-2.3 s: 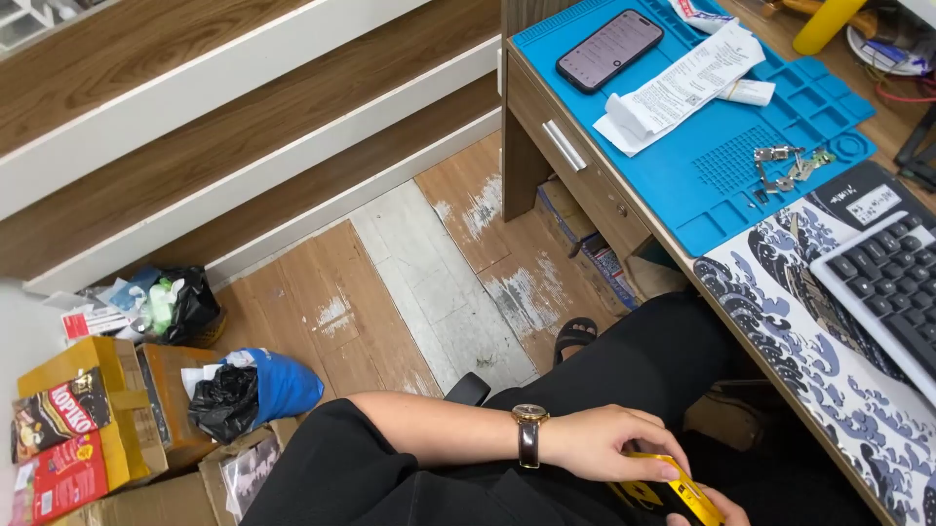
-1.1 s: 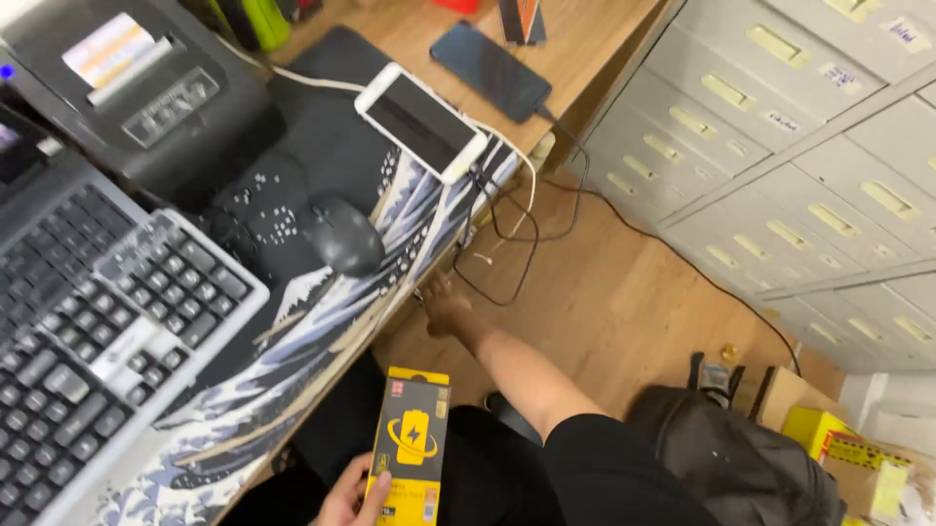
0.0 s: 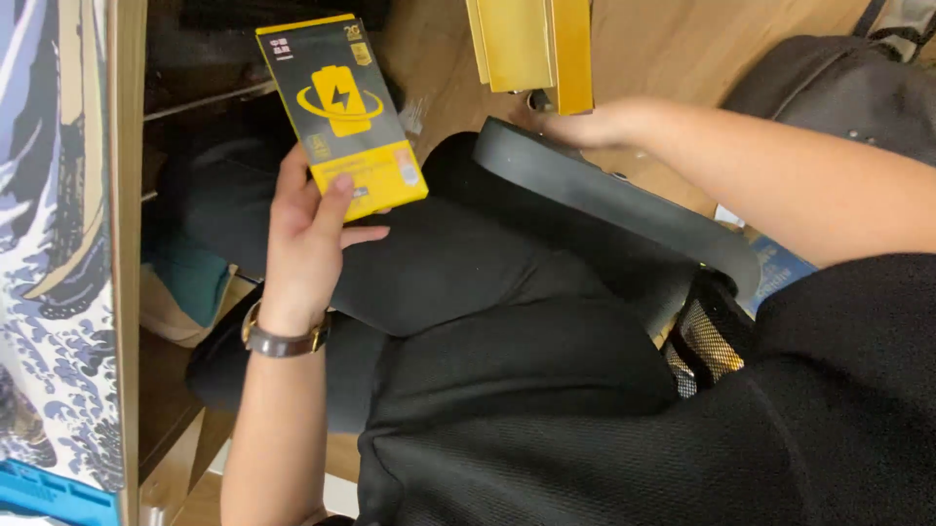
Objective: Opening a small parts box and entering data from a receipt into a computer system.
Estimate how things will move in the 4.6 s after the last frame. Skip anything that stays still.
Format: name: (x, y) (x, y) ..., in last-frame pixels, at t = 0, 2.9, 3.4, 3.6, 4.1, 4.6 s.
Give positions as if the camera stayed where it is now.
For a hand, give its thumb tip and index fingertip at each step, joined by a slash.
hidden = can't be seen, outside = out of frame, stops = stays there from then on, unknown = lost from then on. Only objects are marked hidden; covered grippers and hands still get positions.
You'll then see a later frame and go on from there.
yellow metal safe door: (532, 53) outside stops

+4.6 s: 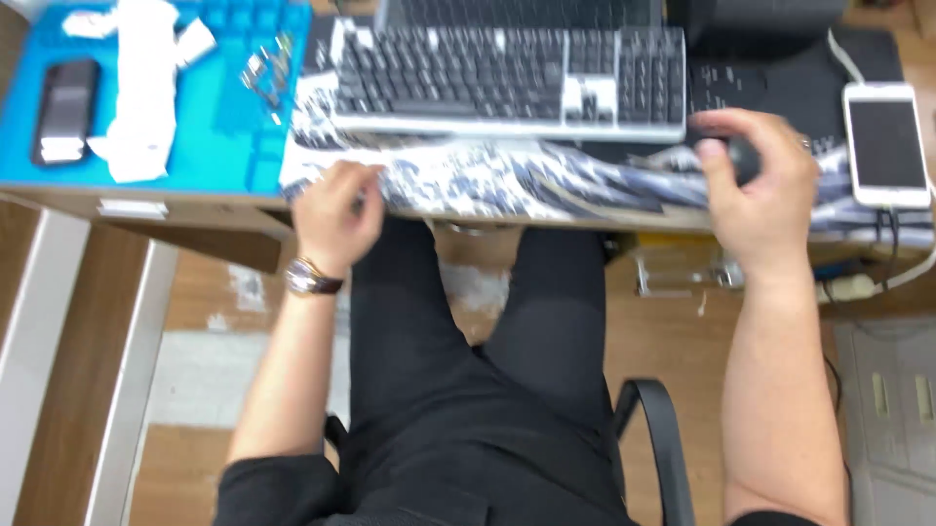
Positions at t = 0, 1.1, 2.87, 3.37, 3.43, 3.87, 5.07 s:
white printed receipts: (142, 88) (142, 88) (237, 85) (390, 70) (396, 74) (392, 190) (445, 211)
black computer mouse: (728, 150) (757, 180) hidden hidden (789, 187) (761, 172) (755, 173)
left hand: (371, 181)/(385, 171) (382, 127)/(389, 132) outside outside outside (367, 75)/(311, 0) (428, 118)/(442, 92)
right hand: (719, 147)/(716, 123) (712, 114)/(738, 84) unknown

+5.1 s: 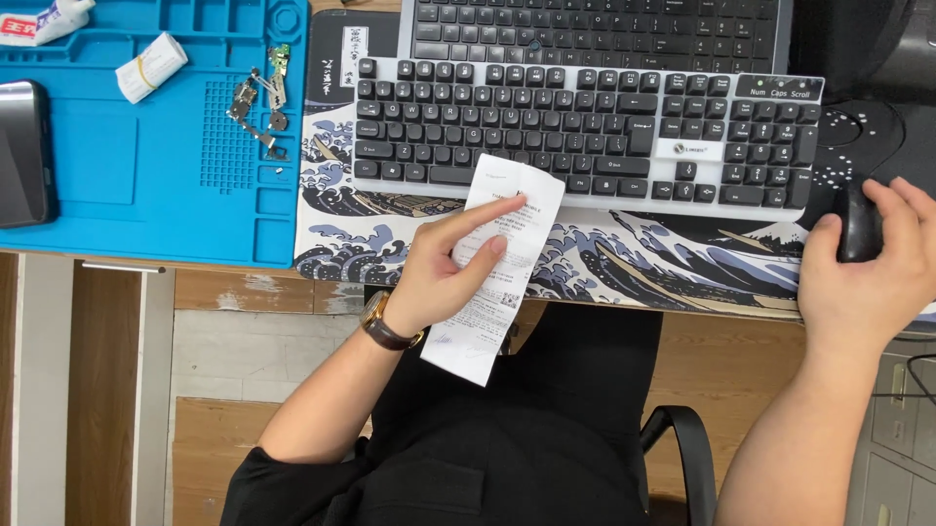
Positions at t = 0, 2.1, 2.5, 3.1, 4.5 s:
white printed receipts: (493, 270) (445, 291) (499, 259) (499, 225) (518, 256)
left hand: (501, 242)/(519, 203) (485, 281)/(497, 271) (493, 231)/(490, 149) (485, 209)/(480, 132) (511, 227)/(515, 174)

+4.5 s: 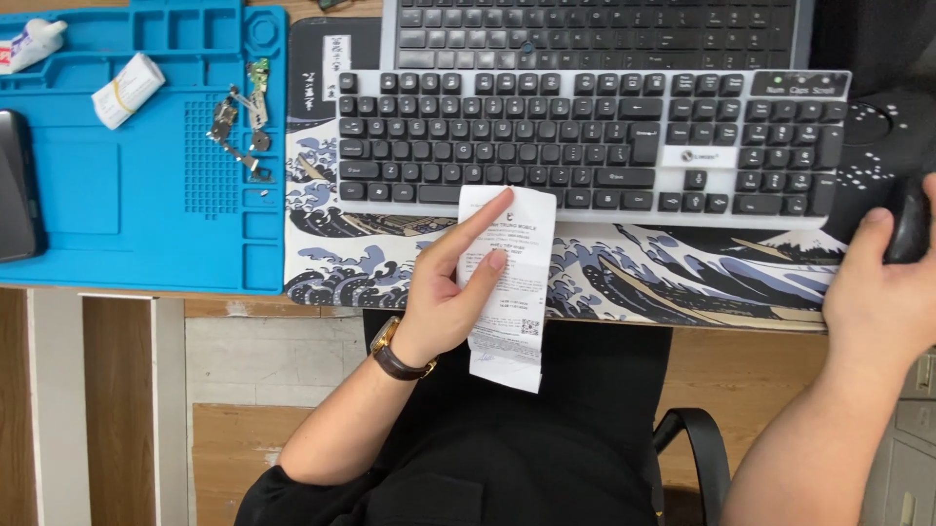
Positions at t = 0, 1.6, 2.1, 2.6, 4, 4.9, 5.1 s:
white printed receipts: (509, 286) (473, 243) (528, 298) (535, 298) stops
left hand: (500, 255)/(503, 197) (444, 246)/(405, 173) (512, 298)/(546, 262) (538, 329)/(543, 291) (522, 285)/(512, 234) (430, 183)/(411, 144) (431, 184)/(412, 145)

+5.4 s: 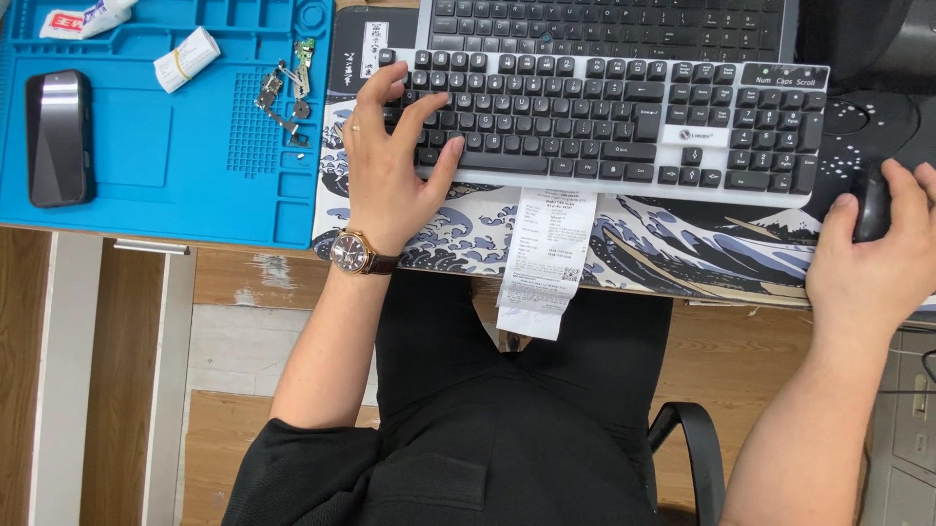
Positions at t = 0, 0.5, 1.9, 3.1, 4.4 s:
left hand: (458, 137)/(445, 100) (457, 138)/(445, 102) (456, 140)/(444, 104) (484, 174)/(437, 116) (470, 157)/(438, 95)
right hand: (853, 198)/(890, 166) (855, 199)/(889, 165) (848, 200)/(879, 166) (718, 190)/(742, 160) (507, 143)/(539, 108)

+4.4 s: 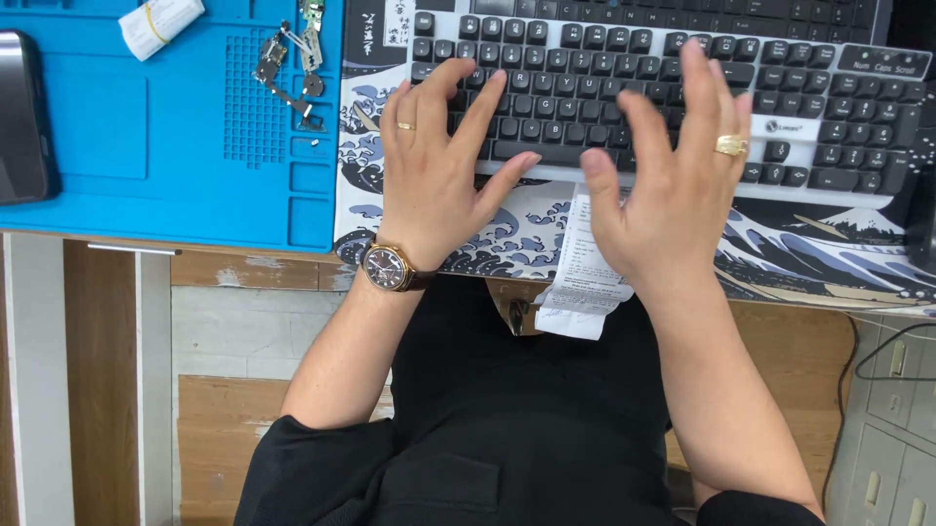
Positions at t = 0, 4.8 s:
left hand: (534, 153)/(500, 78) (504, 131)/(488, 88)

